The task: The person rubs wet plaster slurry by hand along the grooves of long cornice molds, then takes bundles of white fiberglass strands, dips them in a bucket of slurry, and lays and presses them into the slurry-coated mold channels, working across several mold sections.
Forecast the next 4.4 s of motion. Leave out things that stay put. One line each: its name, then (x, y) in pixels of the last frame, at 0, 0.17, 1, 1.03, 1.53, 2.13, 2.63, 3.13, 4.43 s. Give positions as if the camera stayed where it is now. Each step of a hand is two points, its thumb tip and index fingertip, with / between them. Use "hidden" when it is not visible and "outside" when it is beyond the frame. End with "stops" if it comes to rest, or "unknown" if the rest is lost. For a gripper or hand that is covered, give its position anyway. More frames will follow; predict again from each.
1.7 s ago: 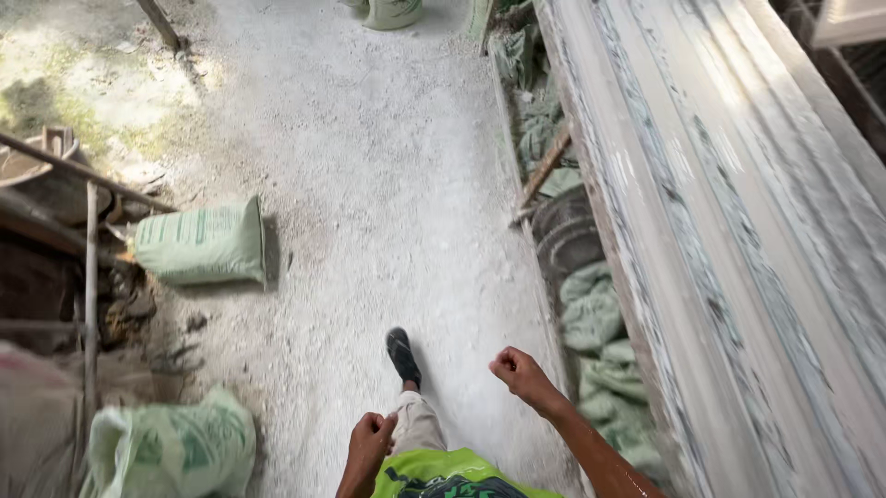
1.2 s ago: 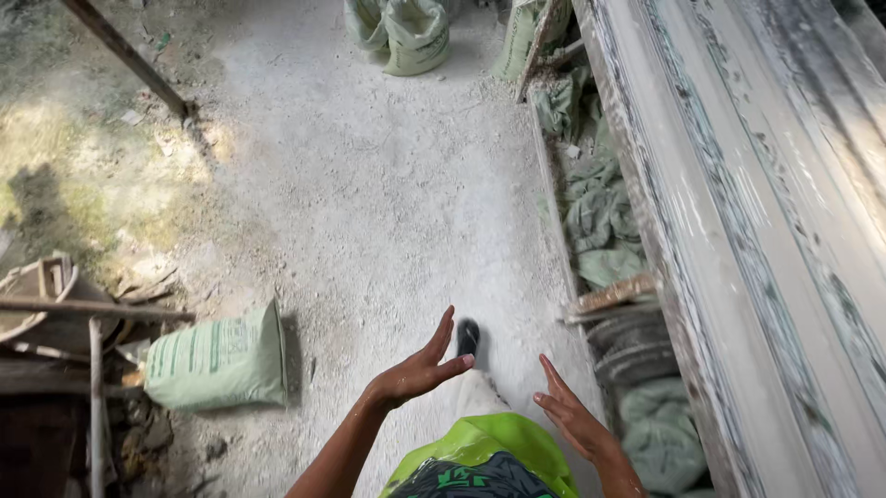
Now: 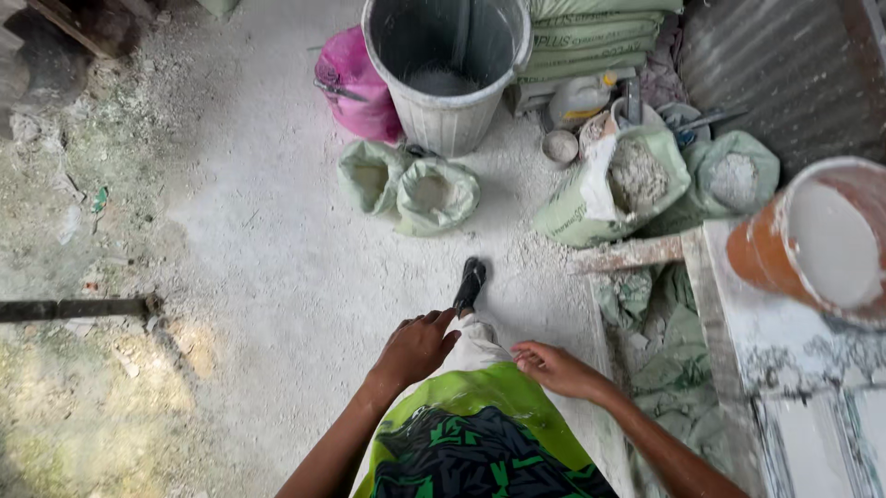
bundle of white fiberglass strands: hidden hidden (442, 95) (442, 95) (442, 95) (441, 96) (438, 64) outside outside
left hand: (454, 333)/(450, 310) (459, 265)/(453, 246) (454, 76)/(450, 76) (452, 80)/(448, 77) (468, 133)/(433, 116) (436, 119)/(436, 117) (437, 97)/(440, 90) (466, 2)/outside outside
right hand: (521, 360)/(514, 347) (511, 301)/(505, 293) (498, 72)/(495, 63) (494, 68)/(491, 59) (506, 144)/(505, 143) (506, 158)/(501, 153) (451, 73)/(446, 54) (466, 8)/outside outside

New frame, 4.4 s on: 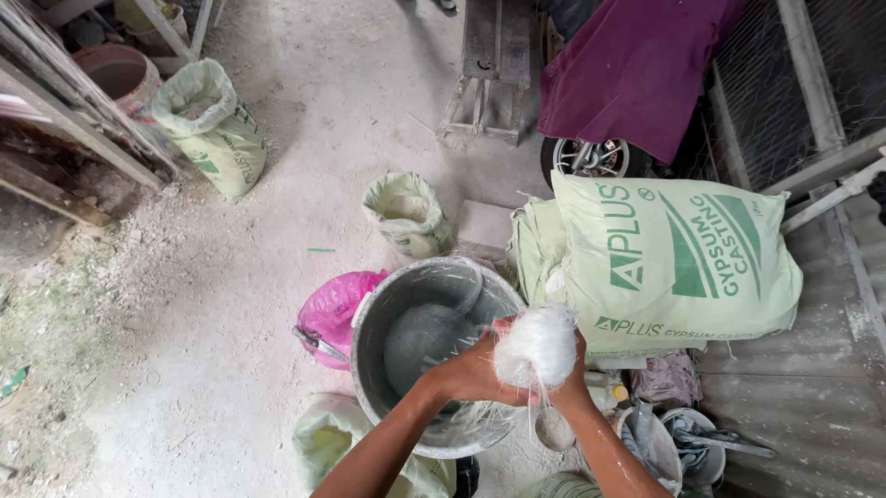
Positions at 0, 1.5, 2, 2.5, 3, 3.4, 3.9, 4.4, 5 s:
bundle of white fiberglass strands: (533, 353) outside outside outside hidden hidden hidden hidden hidden
left hand: (526, 402)/(527, 330) outside/(548, 474) outside outside outside outside outside outside outside
right hand: (519, 356)/(533, 326) (531, 476)/(544, 443) outside outside outside outside unknown

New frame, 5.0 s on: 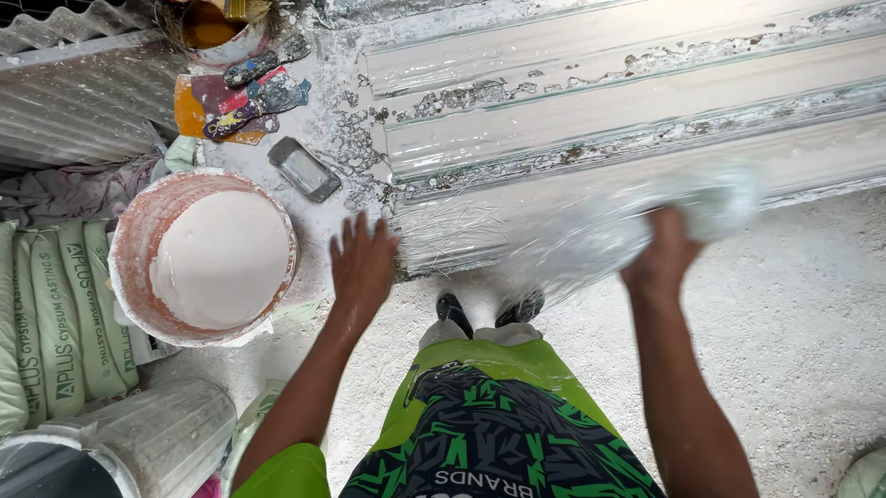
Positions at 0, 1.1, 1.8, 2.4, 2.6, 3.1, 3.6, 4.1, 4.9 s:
bundle of white fiberglass strands: (644, 224) (782, 146) (866, 91) outside (799, 180) outside outside outside outside
left hand: (395, 236)/(381, 215) (500, 240)/(502, 237) (521, 231)/(506, 237) (559, 225)/(544, 216) (670, 218)/(654, 193) (649, 210)/(630, 196) (626, 214)/(616, 198) (696, 192)/(699, 188) (785, 187)/(756, 167)
right hand: (655, 212)/(662, 203) (804, 133)/(809, 126) outside outside (861, 149)/(830, 138) outside outside outside outside

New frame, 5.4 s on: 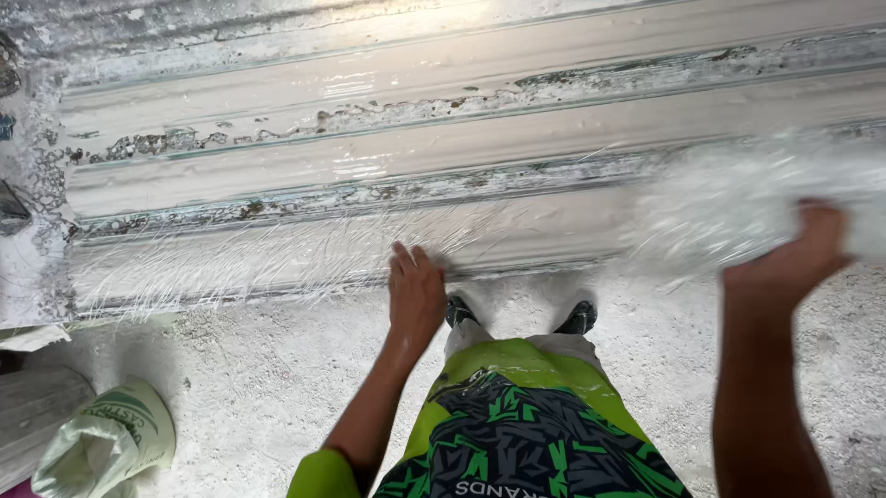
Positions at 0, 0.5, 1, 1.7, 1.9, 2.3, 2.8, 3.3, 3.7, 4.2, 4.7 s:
bundle of white fiberglass strands: (775, 196) outside (869, 154) outside outside outside outside outside outside outside outside
left hand: (442, 264)/(416, 243) (474, 248)/(477, 244) (583, 254)/(581, 254) (584, 239)/(575, 231) (648, 261)/(635, 236) (637, 227)/(640, 217) (738, 247)/(741, 242) (858, 271)/(855, 244) (759, 217)/(749, 219) outside outside
right hand: (829, 213)/(801, 195) outside (882, 153)/(874, 156) outside outside outside outside outside outside outside outside

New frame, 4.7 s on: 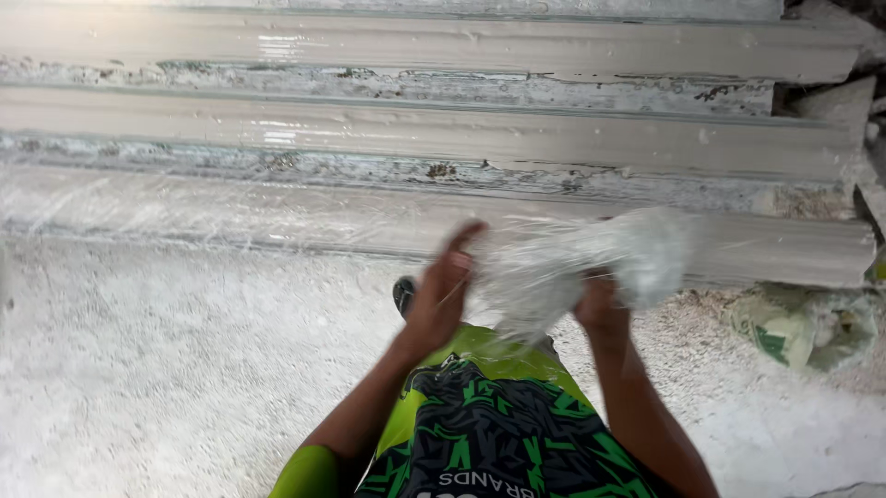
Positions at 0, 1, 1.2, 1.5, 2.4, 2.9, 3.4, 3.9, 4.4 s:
bundle of white fiberglass strands: (588, 263) (833, 223) (727, 262) (783, 266) (832, 250) outside outside outside outside
left hand: (469, 266)/(473, 233) (447, 242)/(452, 238) (503, 264)/(496, 256) (534, 267)/(529, 273) (619, 265)/(601, 244) (564, 250)/(547, 240) (630, 255)/(632, 245) (718, 283)/(708, 282) (816, 315)/(807, 305)
right hand: (626, 255)/(611, 244) outside/(885, 184) (767, 259)/(772, 249) (820, 265)/(800, 241) (869, 246)/(848, 231) outside outside outside outside

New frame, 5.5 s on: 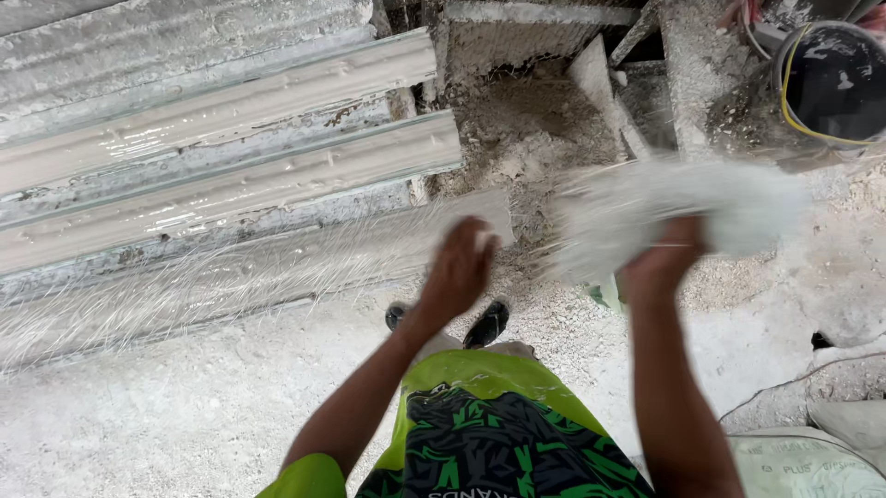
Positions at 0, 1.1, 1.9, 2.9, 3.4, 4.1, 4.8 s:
bundle of white fiberglass strands: (671, 210) (621, 198) (573, 192) (227, 199) (38, 296) outside hidden
left hand: (498, 246)/(501, 225) (517, 256)/(517, 248) (487, 265)/(488, 262) (31, 328)/(14, 323) outside outside outside
right hand: (730, 192)/(722, 171) (636, 188)/(632, 179) (606, 174)/(588, 153) (218, 186)/(208, 164) (14, 280)/(14, 273) outside unknown

